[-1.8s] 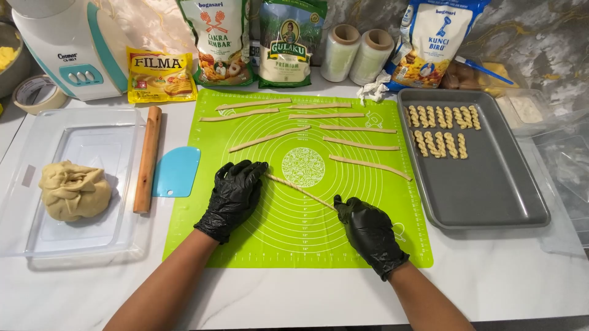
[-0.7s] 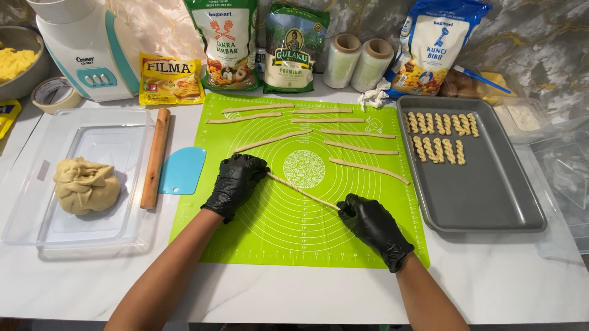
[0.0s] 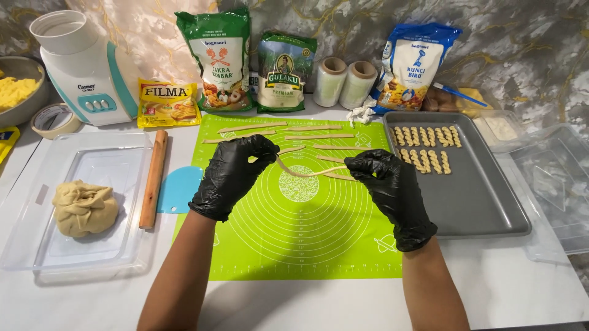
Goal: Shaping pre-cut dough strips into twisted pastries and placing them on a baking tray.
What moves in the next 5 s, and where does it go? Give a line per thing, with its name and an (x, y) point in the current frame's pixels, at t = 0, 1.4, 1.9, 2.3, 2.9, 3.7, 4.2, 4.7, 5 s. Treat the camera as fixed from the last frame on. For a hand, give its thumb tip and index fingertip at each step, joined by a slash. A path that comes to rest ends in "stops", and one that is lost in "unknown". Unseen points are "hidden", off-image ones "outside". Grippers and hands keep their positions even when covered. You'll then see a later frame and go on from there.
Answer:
twisted dough strip: (305, 175) (303, 189) (301, 193) (314, 182) (318, 179) (303, 207) (299, 209) stops
blue plastic dough scraper: (179, 189) (179, 189) (179, 189) (179, 189) (179, 189) (179, 189) (179, 189) (194, 176) (197, 184)
left hand: (274, 157)/(280, 151) (307, 177)/(309, 163) (309, 181)/(309, 141) (304, 165)/(305, 152) (316, 175)/(324, 184) (290, 211)/(290, 206) (259, 188)/(259, 173) (195, 174)/(175, 156) (201, 185)/(181, 157)
right hand: (351, 170)/(349, 165) (310, 183)/(306, 180) (297, 189)/(298, 182) (317, 175)/(318, 170) (319, 173)/(321, 166) (319, 209)/(317, 200) (315, 210)/(315, 199) (314, 214)/(318, 201) (312, 209)/(316, 194)

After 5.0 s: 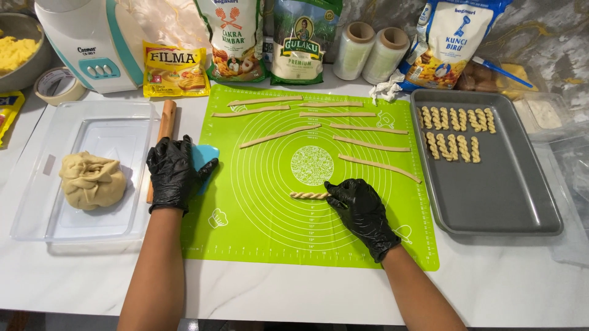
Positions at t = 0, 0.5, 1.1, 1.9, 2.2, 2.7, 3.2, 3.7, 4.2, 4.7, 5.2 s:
twisted dough strip: (309, 196) (311, 196) (310, 195) (320, 197) (324, 197) (319, 193) (318, 194) (316, 195) (314, 195) (312, 196) (308, 196)
blue plastic dough scraper: (203, 163) (209, 177) (213, 186) (316, 187) (350, 186) (329, 181) (319, 175) (321, 180) (328, 184) (374, 197) (379, 201)
left hand: (208, 164)/(187, 133) (226, 186)/(185, 170) (228, 192)/(193, 172) (306, 178)/(302, 164) (325, 194)/(320, 167) (321, 200)/(319, 188) (319, 199)/(317, 193) (319, 200)/(318, 195) (320, 200)/(319, 193) (302, 200)/(297, 185) (298, 199)/(297, 191)
right hand: (324, 196)/(329, 180) (324, 200)/(331, 180) (323, 196)/(328, 185) (319, 201)/(332, 164) (340, 191)/(359, 155) (324, 198)/(332, 170) (317, 199)/(323, 168) (322, 200)/(324, 177) (327, 196)/(335, 165) (369, 197)/(376, 161) (319, 200)/(316, 183)

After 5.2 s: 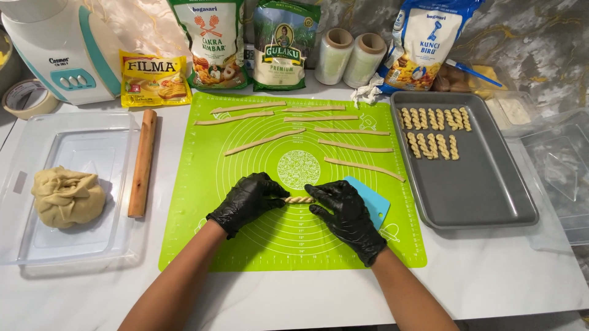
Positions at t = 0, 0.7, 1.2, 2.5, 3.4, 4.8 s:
twisted dough strip: (298, 200) (298, 195) (305, 204) (382, 166) (469, 139) (484, 142)
left hand: (288, 204)/(287, 195) (294, 198)/(291, 189) (305, 206)/(306, 192) (273, 164)/(279, 158) (273, 171)/(280, 163) (275, 171)/(281, 163)
right hand: (309, 204)/(305, 187) (303, 199)/(301, 180) (301, 209)/(300, 191) (381, 173)/(376, 149) (472, 143)/(469, 132) (487, 139)/(484, 133)

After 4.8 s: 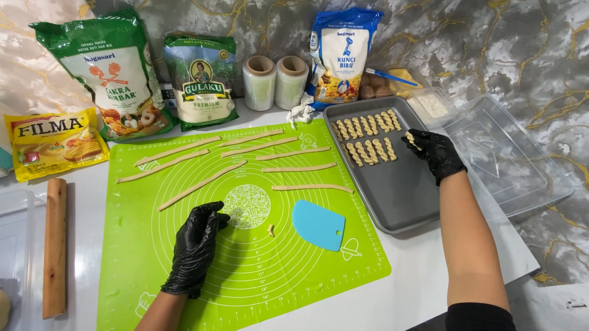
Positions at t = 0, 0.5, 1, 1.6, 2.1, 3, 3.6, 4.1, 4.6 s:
twisted dough strip: (411, 140) (415, 134) (411, 132) (401, 137) (396, 142) stops
left hand: (215, 217)/(220, 206) (232, 207)/(235, 193) (390, 129)/(393, 118) (406, 131)/(401, 124) (399, 134)/(392, 132) (393, 127)/(392, 125) (342, 129)/(354, 116) unknown
right hand: (413, 137)/(410, 131) (414, 136)/(408, 121) (421, 134)/(419, 112) (400, 147)/(405, 125) (403, 150)/(406, 130) (402, 146)/(406, 121) (405, 149)/(406, 132) (399, 147)/(404, 136) (403, 143)/(410, 131)

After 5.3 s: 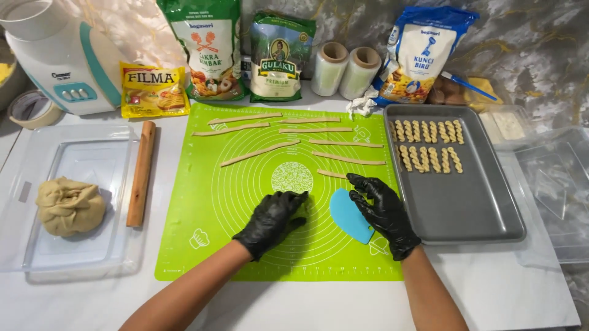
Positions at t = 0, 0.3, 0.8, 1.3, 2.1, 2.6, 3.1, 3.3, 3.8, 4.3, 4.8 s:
dough strip: (339, 175) (339, 175) (339, 175) (339, 175) (368, 180) (404, 172) (346, 194) (308, 199) (267, 199) stops
left hand: (304, 219)/(307, 192) (266, 203)/(283, 201) (79, 203)/(6, 185) (133, 169)/(82, 141) (341, 167)/(336, 165) (405, 155)/(400, 153) (336, 179)/(337, 180) (284, 187)/(282, 186) (233, 198)/(231, 194) (220, 203)/(214, 184) (263, 233)/(247, 200)
right hand: (352, 195)/(349, 176) (354, 198)/(350, 177) (355, 196)/(351, 177) (363, 190)/(365, 170) (397, 177)/(401, 163) (417, 176)/(416, 157) (361, 198)/(341, 193) (340, 207)/(331, 194) (302, 199)/(299, 192) (323, 190)/(321, 178) (294, 204)/(296, 174)

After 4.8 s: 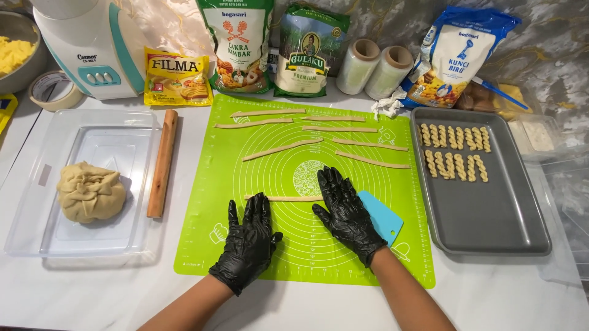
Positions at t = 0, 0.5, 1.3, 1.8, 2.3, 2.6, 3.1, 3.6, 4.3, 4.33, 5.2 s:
left hand: (280, 233)/(267, 198) (273, 211)/(270, 180) (283, 184)/(289, 157) (265, 198)/(269, 172) (286, 186)/(307, 160) (271, 167)/(288, 159) (282, 168)/(296, 163) (261, 177)/(264, 172) (257, 205)/(267, 180) (258, 205)/(268, 178) (254, 199)/(278, 182)
right hand: (316, 205)/(320, 175) (315, 232)/(318, 196) (306, 262)/(301, 226) (303, 250)/(314, 210) (295, 268)/(295, 233) (313, 236)/(312, 216) (311, 230)/(311, 219) (336, 213)/(328, 191) (342, 238)/(319, 209) (342, 239)/(319, 210) (338, 247)/(321, 219)

